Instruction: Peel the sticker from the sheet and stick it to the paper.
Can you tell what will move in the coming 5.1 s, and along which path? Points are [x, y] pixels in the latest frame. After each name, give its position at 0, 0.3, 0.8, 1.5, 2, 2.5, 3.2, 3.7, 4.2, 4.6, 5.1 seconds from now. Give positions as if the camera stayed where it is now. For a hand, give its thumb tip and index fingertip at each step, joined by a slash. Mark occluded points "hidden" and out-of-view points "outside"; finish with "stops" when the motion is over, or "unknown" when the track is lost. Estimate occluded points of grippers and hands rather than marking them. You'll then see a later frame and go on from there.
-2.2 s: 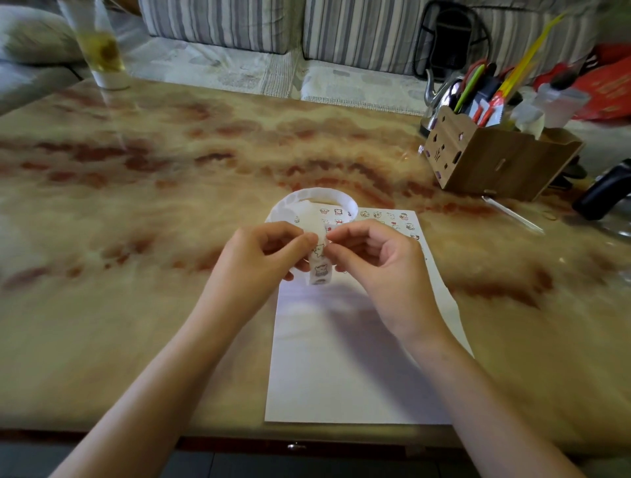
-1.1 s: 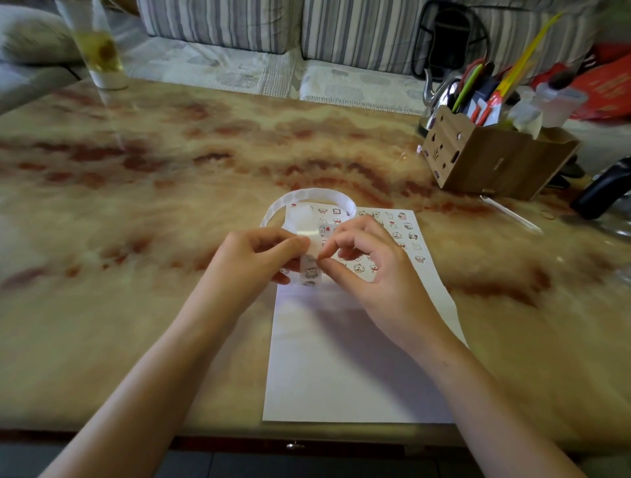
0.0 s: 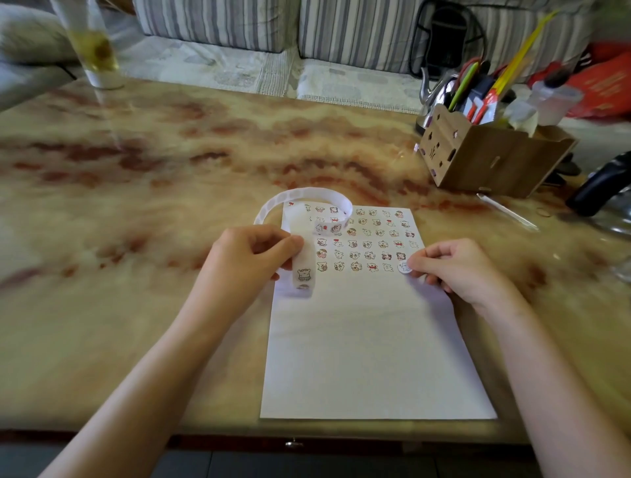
small round cartoon sticker: [305, 275] [305, 275] [305, 275] [306, 276] [306, 267] [316, 266] [320, 262] [322, 259] [421, 248] [423, 266] [421, 268]
small round cartoon sticker: hidden hidden hidden hidden [305, 282] [318, 282] [322, 282] [317, 276] [310, 280] stops
left hand: [297, 235]/[307, 249] [299, 236]/[307, 250] [299, 236]/[309, 250] [299, 237]/[308, 250] [293, 231]/[304, 242] [303, 228]/[317, 242] [311, 239]/[323, 256] [302, 237]/[310, 256] stops
right hand: [406, 264]/[408, 266] [407, 264]/[406, 266] [399, 265]/[406, 267] [400, 264]/[411, 261] [408, 246]/[410, 248] [317, 264]/[319, 258] [325, 260]/[324, 253] [328, 255]/[331, 256] [423, 243]/[424, 245] [424, 260]/[426, 264] [421, 263]/[424, 267]

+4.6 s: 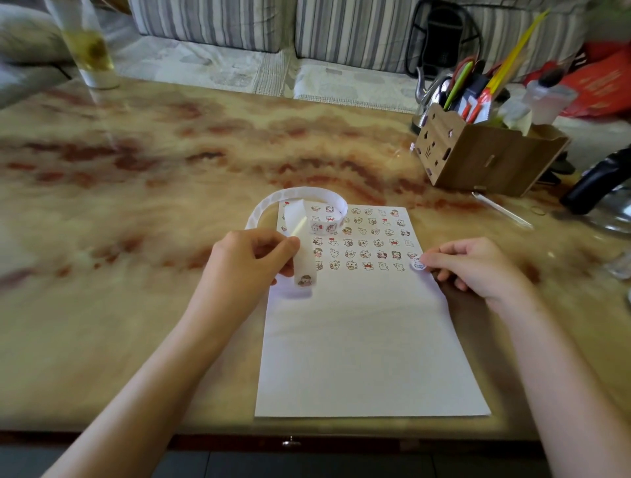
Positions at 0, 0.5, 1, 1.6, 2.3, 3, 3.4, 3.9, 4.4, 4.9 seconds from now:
small round cartoon sticker: [306, 280] [306, 280] [306, 280] [306, 283] [302, 280] [300, 279] [301, 279] [301, 266] [301, 258] [307, 255]
left hand: [292, 236]/[300, 256] [293, 235]/[301, 256] [292, 235]/[300, 256] [292, 239]/[305, 257] [288, 238]/[298, 255] [285, 234]/[296, 256] [286, 236]/[297, 255] [281, 224]/[295, 242] [282, 213]/[301, 238] [298, 235]/[308, 247]
right hand: [419, 259]/[421, 262] [416, 261]/[419, 266] [415, 262]/[417, 264] [409, 262]/[427, 253] [417, 264]/[422, 257] [405, 257]/[421, 256] [402, 257]/[418, 256] [386, 227]/[388, 233] [308, 256]/[309, 244] [313, 250]/[312, 242]

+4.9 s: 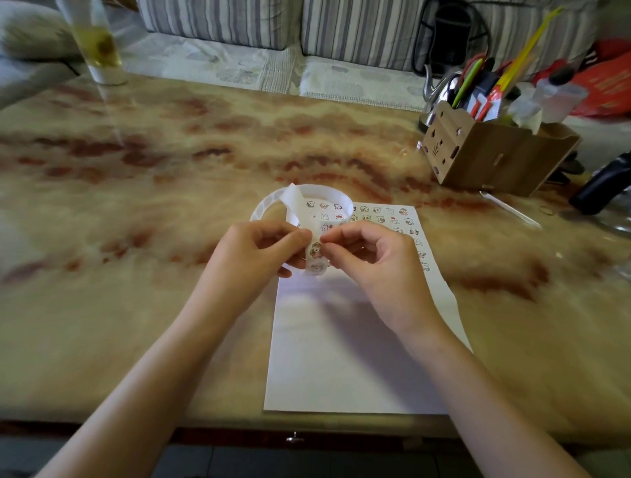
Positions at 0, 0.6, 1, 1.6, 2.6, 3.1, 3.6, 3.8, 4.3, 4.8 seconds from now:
long white sticker backing strip: [309, 222] [306, 220] [290, 217] [255, 214] [263, 215] stops
small round cartoon sticker: [314, 251] [307, 253] [312, 235] [296, 273] [292, 275] stops
small round cartoon sticker: [315, 267] [302, 271] [294, 262] [251, 255] [262, 257] [263, 258] [263, 259] [262, 258] [267, 257] [267, 256]
left hand: [306, 231]/[316, 243] [300, 231]/[309, 245] [279, 225]/[287, 238] [244, 223]/[252, 230] [255, 225]/[261, 234] [256, 223]/[262, 235] [255, 225]/[262, 236] [256, 223]/[263, 235] stops
right hand: [321, 247]/[320, 239] [310, 249]/[312, 248] [321, 236]/[319, 237] [302, 268]/[300, 270] [294, 268]/[294, 272] [296, 267]/[296, 271] [300, 267]/[304, 250] [287, 261]/[305, 251] [293, 269]/[304, 251] [289, 261]/[304, 250]

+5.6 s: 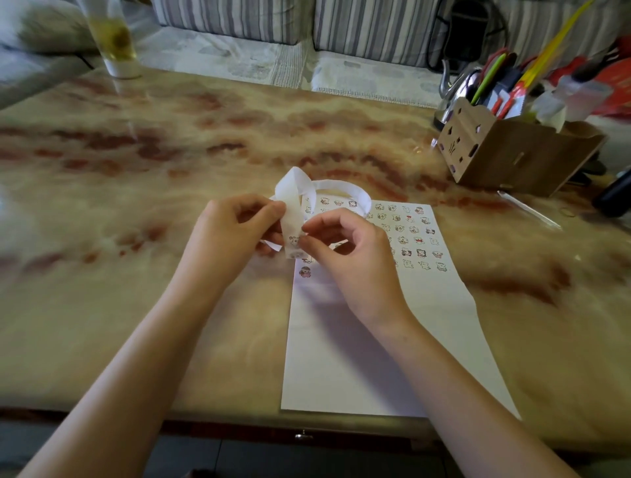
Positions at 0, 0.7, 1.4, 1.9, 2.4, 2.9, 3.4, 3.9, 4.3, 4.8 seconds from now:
small round cartoon sticker: [295, 241] [301, 236] [329, 246] [324, 271] stops
left hand: [277, 204]/[289, 216] [295, 216]/[300, 229] [282, 216]/[286, 229] [280, 213]/[286, 230] [281, 214]/[287, 229] [280, 214]/[287, 228] [281, 214]/[287, 228] [281, 214]/[287, 228] [282, 213]/[288, 227] [280, 211]/[289, 223]
right hand: [299, 239]/[302, 231] [307, 233]/[305, 229] [331, 244]/[332, 244] [330, 266]/[329, 268] [330, 268]/[328, 272] [328, 269]/[328, 272] [326, 267]/[328, 268] [331, 264]/[339, 252] [329, 258]/[339, 251] [316, 259]/[337, 253]

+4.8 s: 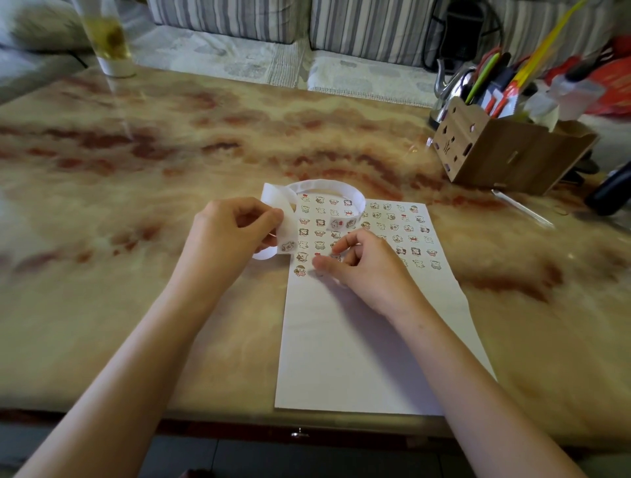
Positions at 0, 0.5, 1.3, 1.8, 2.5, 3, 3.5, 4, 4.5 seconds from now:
long white sticker backing strip: [284, 206] [285, 205] [302, 205] [302, 205] [305, 205] [293, 212] stops
small round cartoon sticker: [288, 246] [290, 244] [307, 234] [306, 237] [306, 239] [338, 244] [338, 269] stops
small round cartoon sticker: hidden hidden [308, 248] [308, 253] [306, 254] [296, 248] stops
left hand: [275, 210]/[283, 221] [275, 207]/[283, 220] [295, 208]/[301, 227] [299, 216]/[306, 229] [298, 217]/[305, 230] [285, 213]/[292, 229] stops
right hand: [311, 258]/[332, 251] [324, 258]/[332, 253] [310, 228]/[311, 221] [312, 234]/[312, 230] [312, 234]/[314, 234] [342, 239]/[343, 239] [341, 265]/[341, 267] [340, 268]/[340, 269] [335, 267]/[340, 269]

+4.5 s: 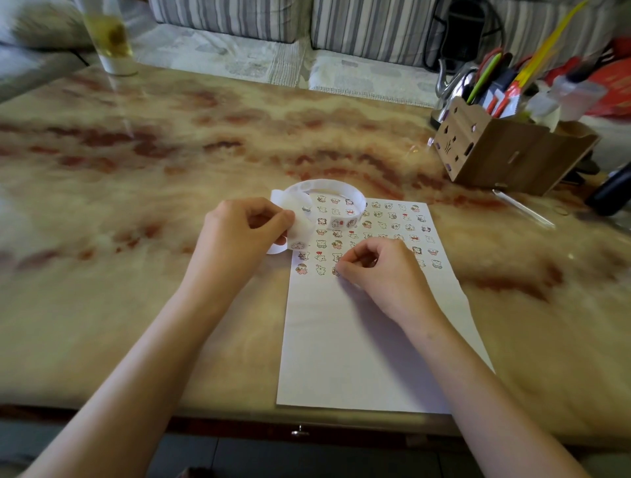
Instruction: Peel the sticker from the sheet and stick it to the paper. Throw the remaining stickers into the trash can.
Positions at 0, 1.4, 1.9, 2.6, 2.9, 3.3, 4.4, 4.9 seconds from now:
long white sticker backing strip: [297, 210] [304, 207] [315, 206] [314, 205] [312, 204] [312, 205] [309, 211] [309, 211]
small round cartoon sticker: [299, 245] [309, 234] [320, 234] [321, 236] [321, 237] [320, 235] [357, 269] [356, 271]
left hand: [286, 211]/[294, 225] [290, 197]/[303, 210] [304, 195]/[317, 225] [313, 213]/[322, 226] [312, 213]/[322, 226] [309, 211]/[318, 228] [296, 209]/[306, 226] [296, 209]/[306, 226]
right hand: [337, 266]/[341, 268] [330, 228]/[335, 217] [324, 229]/[323, 220] [330, 231]/[328, 227] [328, 231]/[328, 227] [326, 230]/[326, 229] [361, 263]/[357, 267] [355, 264]/[356, 268]

